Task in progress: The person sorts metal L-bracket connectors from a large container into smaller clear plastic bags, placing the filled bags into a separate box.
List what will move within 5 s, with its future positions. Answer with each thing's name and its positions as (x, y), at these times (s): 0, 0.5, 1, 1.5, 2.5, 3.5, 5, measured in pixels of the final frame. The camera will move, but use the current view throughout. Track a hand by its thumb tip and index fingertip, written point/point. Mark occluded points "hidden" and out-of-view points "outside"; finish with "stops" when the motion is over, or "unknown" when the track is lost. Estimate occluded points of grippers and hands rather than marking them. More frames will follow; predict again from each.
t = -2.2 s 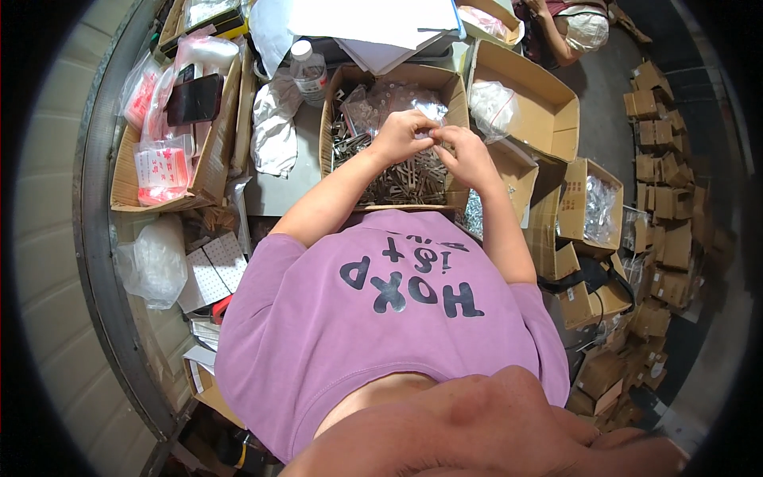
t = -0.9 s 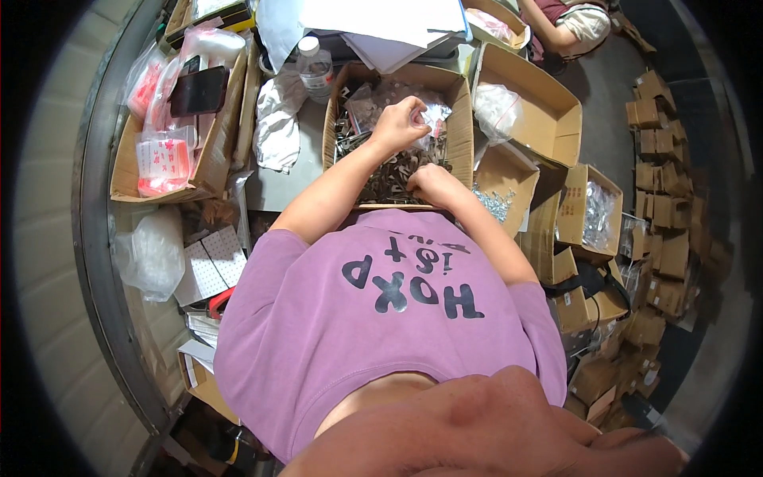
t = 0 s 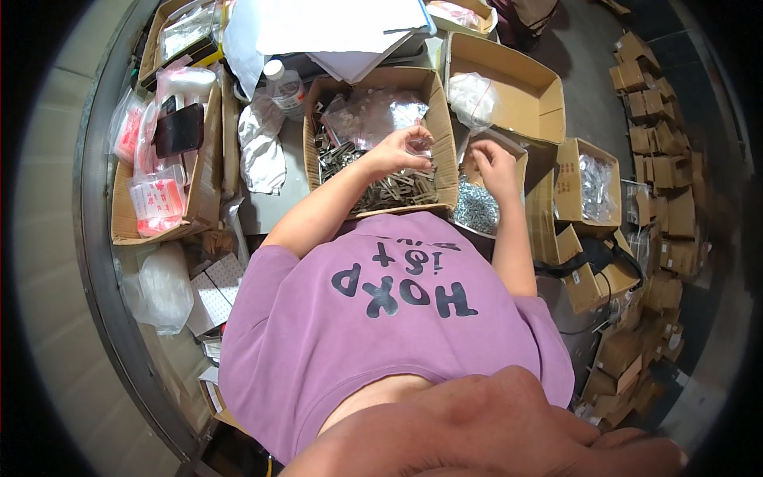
small clear zip bag: (417, 145) (419, 146) (422, 152) (426, 163) (426, 159) (432, 167) hidden
left hand: (430, 168)/(432, 146) (429, 167)/(432, 144) (430, 171)/(432, 150) (434, 179)/(438, 156) (432, 177)/(437, 155) (433, 156)/(432, 157) (404, 121)/(402, 109)
right hand: (471, 156)/(471, 149) (472, 191)/(473, 181) (495, 177)/(486, 168) (455, 144)/(439, 139) (485, 107)/(483, 106) (440, 162)/(445, 158) (443, 141)/(453, 119)

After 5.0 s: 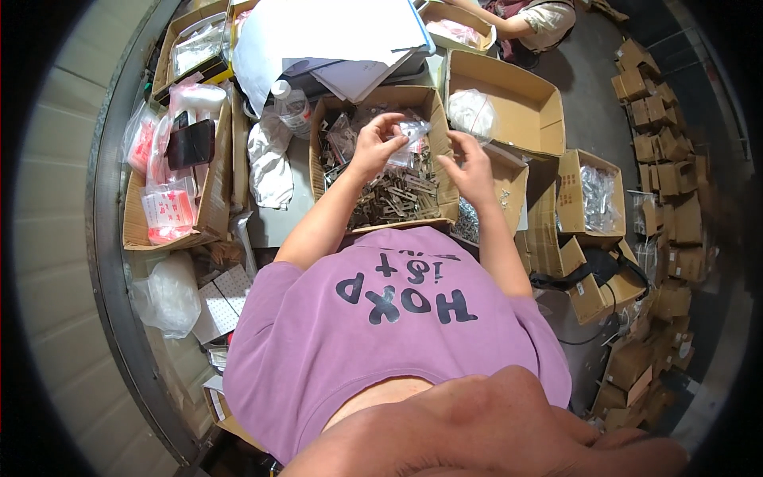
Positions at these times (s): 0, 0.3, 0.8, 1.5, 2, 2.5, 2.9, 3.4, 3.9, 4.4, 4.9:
small clear zip bag: (409, 137) (423, 147) (422, 133) (417, 147) (418, 153) (411, 135) stops
left hand: (405, 138)/(403, 127) (411, 141)/(417, 136) (409, 136)/(409, 136) (418, 149)/(419, 145) (419, 166)/(425, 139) (413, 146)/(403, 125) (414, 147)/(405, 126) (415, 148)/(406, 125) (420, 160)/(415, 135) (416, 156)/(412, 133) (414, 154)/(410, 132)
right hand: (443, 156)/(452, 135) (432, 157)/(432, 141) (440, 145)/(441, 152) (441, 152)/(442, 149) (427, 176)/(419, 166) (436, 165)/(439, 166) (431, 163)/(434, 165) (443, 166)/(443, 163) (444, 169)/(441, 168) (427, 165)/(432, 165) (426, 186)/(431, 179)

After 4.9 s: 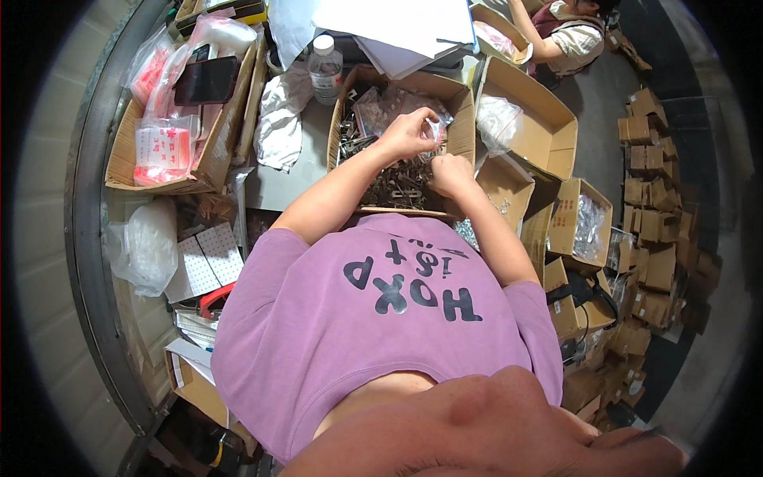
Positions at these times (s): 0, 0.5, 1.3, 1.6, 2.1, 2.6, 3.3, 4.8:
small clear zip bag: (435, 131) (436, 130) (434, 138) (434, 129) (431, 138) (439, 151) (442, 159) (441, 162)
left hand: (434, 145)/(434, 123) (433, 144)/(432, 121) (441, 158)/(446, 138) (446, 146)/(442, 129) (440, 150)/(433, 135) (450, 171)/(452, 148) (452, 175)/(455, 159) (447, 178)/(451, 162)
right hand: (435, 179)/(440, 173) (432, 172)/(435, 170) (447, 172)/(446, 160) (463, 153)/(459, 151) (454, 152)/(457, 137) (470, 142)/(487, 124) (475, 188)/(475, 181) (469, 192)/(468, 184)

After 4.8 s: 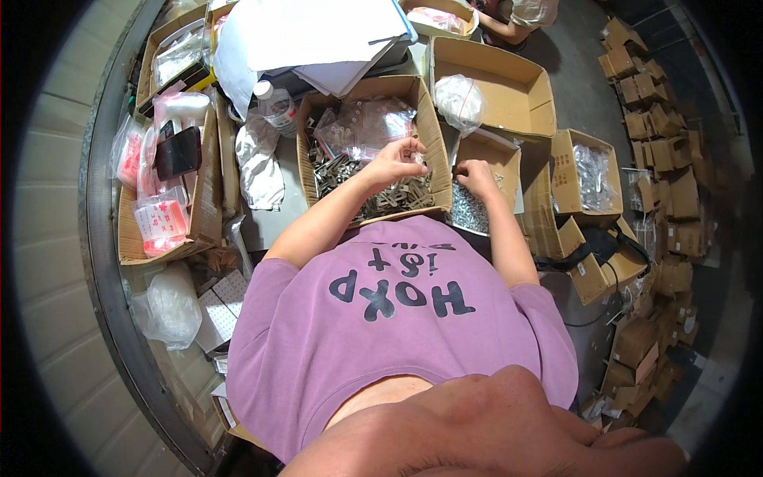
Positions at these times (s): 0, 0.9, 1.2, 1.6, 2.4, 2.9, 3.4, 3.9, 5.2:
small clear zip bag: (415, 159) (419, 167) (420, 166) (417, 162) (417, 159) (415, 165) (423, 166) (436, 156) hidden
left hand: (425, 172)/(426, 155) (428, 183)/(431, 162) (429, 181)/(431, 162) (426, 176)/(428, 158) (426, 178)/(429, 158) (421, 180)/(430, 155) (422, 155)/(423, 157) (420, 143)/(420, 141) (399, 135)/(396, 135)
right hand: (459, 177)/(457, 169) (465, 118)/(463, 112) (451, 100)/(452, 88) (460, 106)/(462, 97) (432, 163)/(431, 154) (428, 175)/(424, 165) (431, 163)/(436, 156) (459, 161)/(467, 162) (435, 148)/(436, 141)

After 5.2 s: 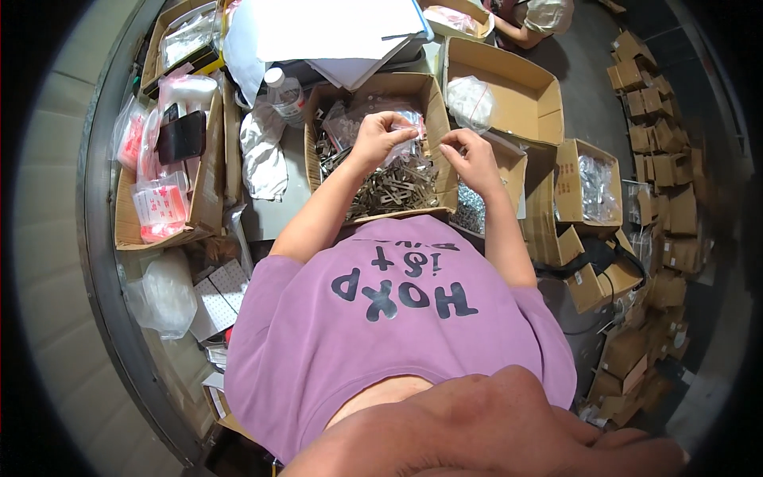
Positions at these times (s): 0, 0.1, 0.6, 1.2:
left hand: (408, 132)/(405, 132) (419, 134)/(412, 134) (416, 147)/(421, 121) (403, 129)/(396, 113)
right hand: (444, 148)/(446, 141) (440, 145)/(440, 134) (421, 165)/(416, 151) (419, 171)/(418, 168)

